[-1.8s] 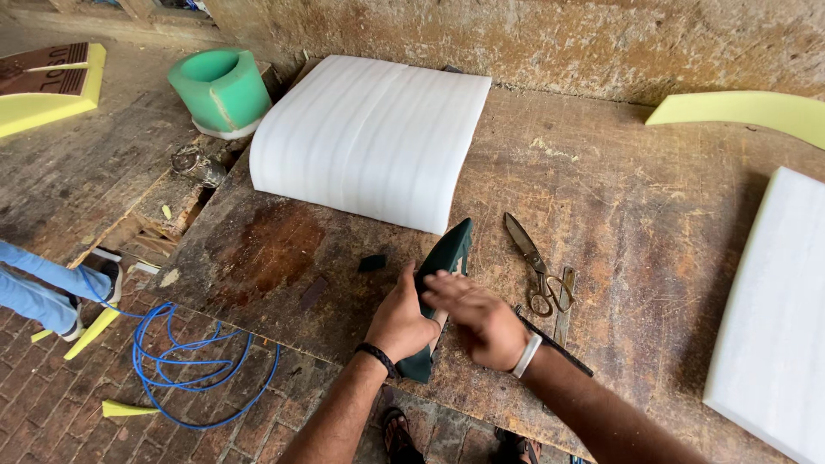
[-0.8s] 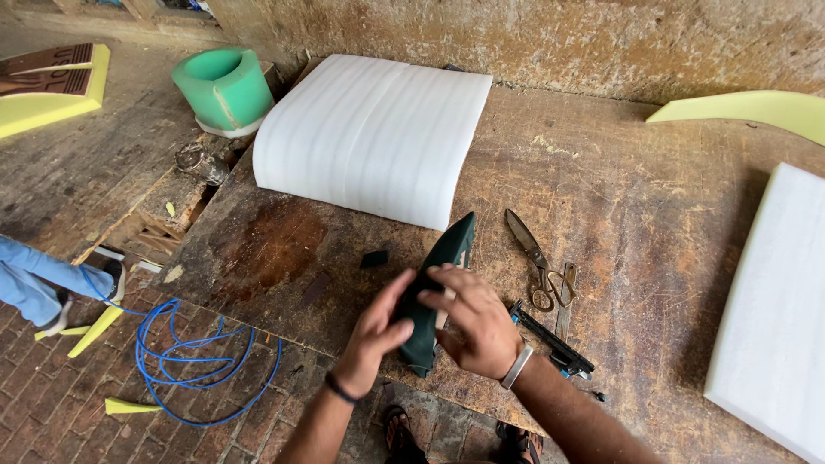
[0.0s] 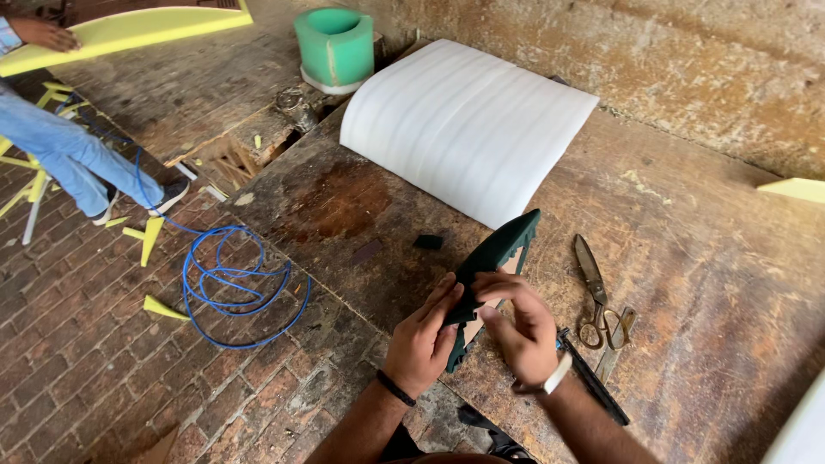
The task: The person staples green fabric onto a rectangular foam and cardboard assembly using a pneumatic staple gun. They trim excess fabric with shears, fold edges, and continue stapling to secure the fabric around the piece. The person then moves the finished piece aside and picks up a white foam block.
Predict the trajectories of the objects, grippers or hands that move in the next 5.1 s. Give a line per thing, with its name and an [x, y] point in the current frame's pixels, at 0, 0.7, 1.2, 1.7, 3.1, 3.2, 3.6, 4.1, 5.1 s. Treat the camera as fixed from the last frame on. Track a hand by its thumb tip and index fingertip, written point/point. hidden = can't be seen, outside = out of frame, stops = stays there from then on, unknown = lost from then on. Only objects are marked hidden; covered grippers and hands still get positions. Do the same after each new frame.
green fabric-covered square panel: [482, 284] [467, 272] [474, 281] [492, 293] [494, 301] [492, 299] [491, 298] [494, 302] [506, 316]
blue pneumatic staple gun: [577, 374] [577, 374] [577, 374] [562, 375] [529, 339] [522, 337] [549, 322] [521, 322] [528, 346]
left hand: [451, 319]/[457, 283] [401, 295]/[416, 264] [436, 293]/[428, 267] [467, 320]/[451, 266] [489, 256]/[495, 234] [486, 272]/[490, 239] [480, 304]/[494, 243] [475, 340]/[493, 249] [494, 295]/[492, 257]
right hand: [487, 311]/[482, 305] [418, 290]/[423, 315] [443, 306]/[443, 328] [538, 395]/[561, 359] [525, 365]/[541, 366] [522, 365]/[540, 365] [544, 349]/[551, 329] [523, 353]/[536, 347] [539, 387]/[553, 388]

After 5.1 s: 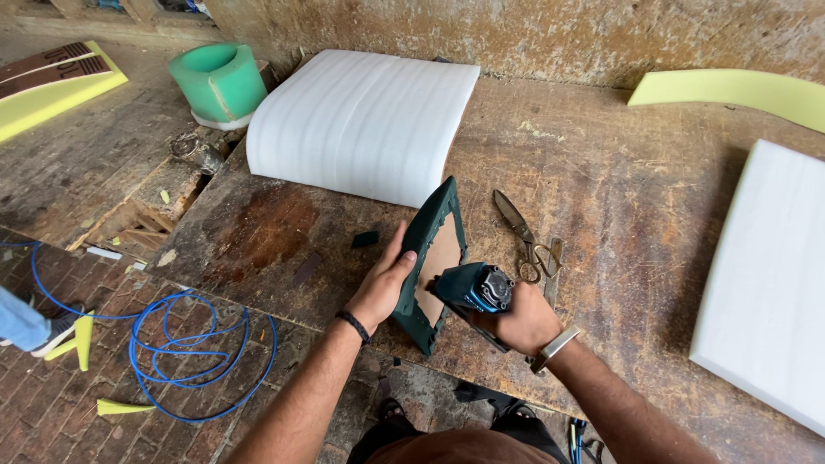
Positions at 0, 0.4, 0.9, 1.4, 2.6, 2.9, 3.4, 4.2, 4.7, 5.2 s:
green fabric-covered square panel: [431, 264] [468, 262] [457, 293] [408, 290] [414, 293] [415, 290] stops
blue pneumatic staple gun: [474, 294] [539, 326] [561, 342] stops
left hand: [411, 249]/[403, 218] [483, 292]/[457, 235] [407, 277]/[386, 264] [380, 300]/[357, 258] [342, 222]/[371, 239] [355, 235]/[370, 251] [378, 306]/[372, 259] [373, 307]/[373, 257] [371, 310]/[371, 260] [376, 322]/[364, 277]
right hand: [479, 317]/[493, 315] [509, 315]/[522, 283] [512, 271]/[506, 267] [438, 300]/[473, 267] [498, 259]/[471, 259] [493, 254]/[484, 269] [430, 310]/[464, 284] [439, 325]/[460, 283] [434, 323]/[456, 280] [450, 315]/[456, 270]

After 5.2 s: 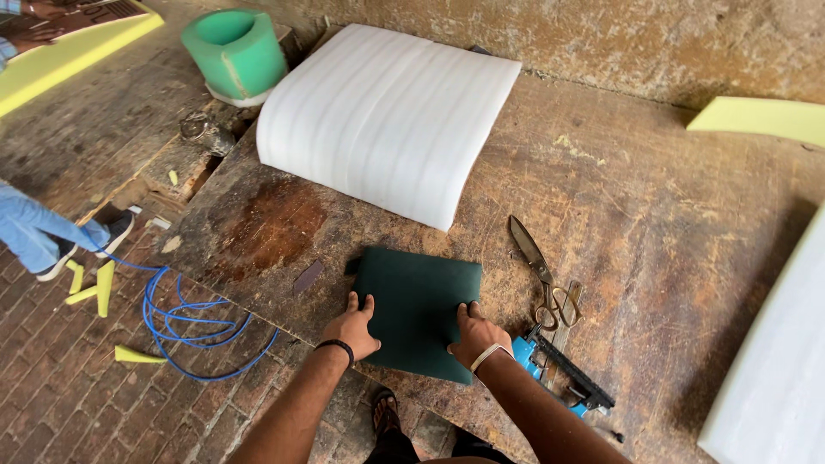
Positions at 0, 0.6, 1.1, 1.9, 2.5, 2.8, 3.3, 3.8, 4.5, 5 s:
green fabric-covered square panel: [416, 312] [409, 316] [353, 303] [341, 298] [290, 268] [239, 238] [220, 224] [225, 229] [217, 234] [186, 224]
left hand: [374, 346]/[367, 294] [376, 323]/[356, 288] [327, 279]/[327, 278] [313, 275]/[310, 276] [262, 254]/[260, 263] [215, 229]/[222, 236] [222, 232]/[212, 202] [220, 234]/[213, 208] [202, 221]/[218, 231] [159, 225]/[179, 231]
right hand: [452, 352]/[464, 301] [451, 351]/[487, 313] [415, 313]/[439, 296] [397, 306]/[418, 307] [340, 261]/[373, 253] [290, 227]/[324, 216] [250, 261]/[283, 246] [264, 284]/[297, 271] [267, 242]/[300, 245] [259, 240]/[285, 240]

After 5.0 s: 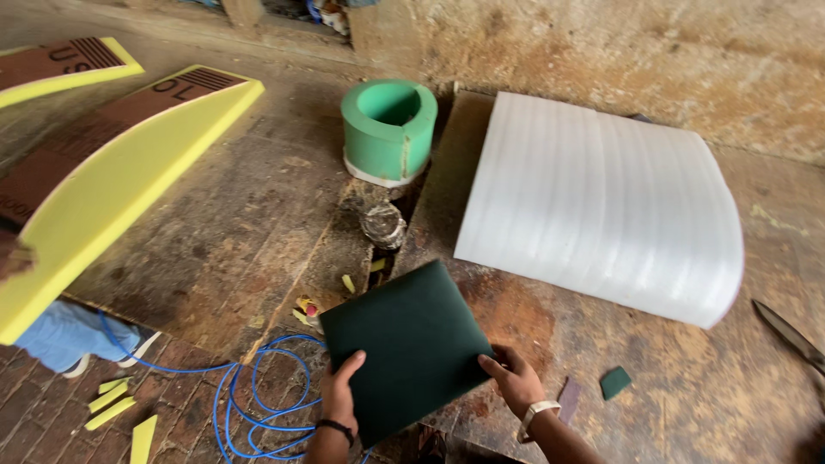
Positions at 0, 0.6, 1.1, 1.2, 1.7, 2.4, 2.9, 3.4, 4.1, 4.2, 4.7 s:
green fabric-covered square panel: [407, 349] [236, 295] [236, 298] [236, 298] [236, 298] hidden hidden hidden hidden hidden hidden
large metal shears: [799, 343] [799, 343] [799, 343] [799, 343] [799, 343] [799, 343] [799, 343] [808, 395] [650, 332] stops
left hand: [361, 352]/[355, 348] [215, 318]/[188, 343] [363, 300]/[338, 276] [376, 297]/[352, 274] [284, 305]/[289, 300] [584, 374]/[587, 370] outside outside [802, 450]/[761, 409] outside outside
right hand: [484, 356]/[493, 346] [465, 362]/[465, 355] [531, 389]/[528, 385] [544, 395]/[540, 391] [522, 381]/[517, 379] outside outside outside outside outside outside

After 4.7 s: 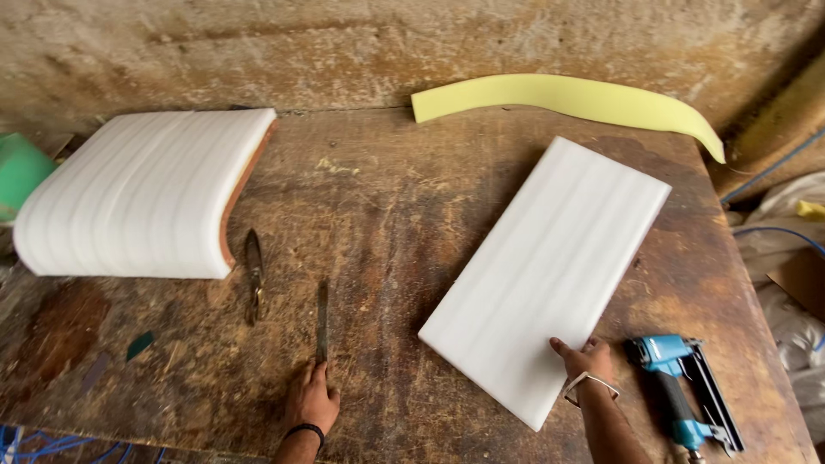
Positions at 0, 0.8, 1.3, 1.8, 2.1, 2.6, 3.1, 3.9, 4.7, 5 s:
long flat white foam block: [552, 273] [352, 285] [292, 282] [266, 258] [266, 258] hidden hidden hidden hidden hidden
left hand: [336, 386]/[322, 364] [265, 354]/[270, 341] [214, 365]/[222, 357] [137, 439]/[145, 425] outside outside outside outside outside outside
right hand: [549, 340]/[590, 346] [387, 346]/[429, 312] [322, 344]/[364, 308] [220, 361]/[222, 337] [131, 452]/[122, 435] outside outside outside outside outside

